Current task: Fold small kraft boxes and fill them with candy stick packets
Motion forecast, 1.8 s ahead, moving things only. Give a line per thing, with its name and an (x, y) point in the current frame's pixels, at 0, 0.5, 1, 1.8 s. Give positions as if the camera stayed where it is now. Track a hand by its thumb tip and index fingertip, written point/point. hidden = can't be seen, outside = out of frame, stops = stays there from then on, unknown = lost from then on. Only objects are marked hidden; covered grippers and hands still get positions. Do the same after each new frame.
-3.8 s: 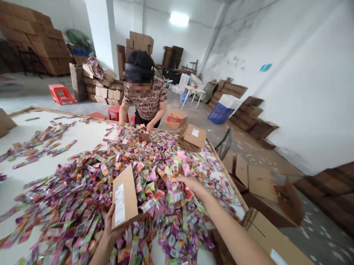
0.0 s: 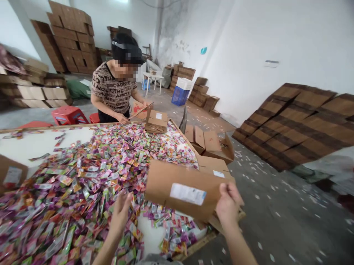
small kraft box with white label: (185, 191) (145, 208) (153, 222) (151, 227)
left hand: (126, 196)/(123, 191) (122, 210)/(121, 202) (141, 221)/(130, 206) (136, 234)/(136, 222)
right hand: (222, 185)/(221, 187) (178, 192)/(163, 193) unknown

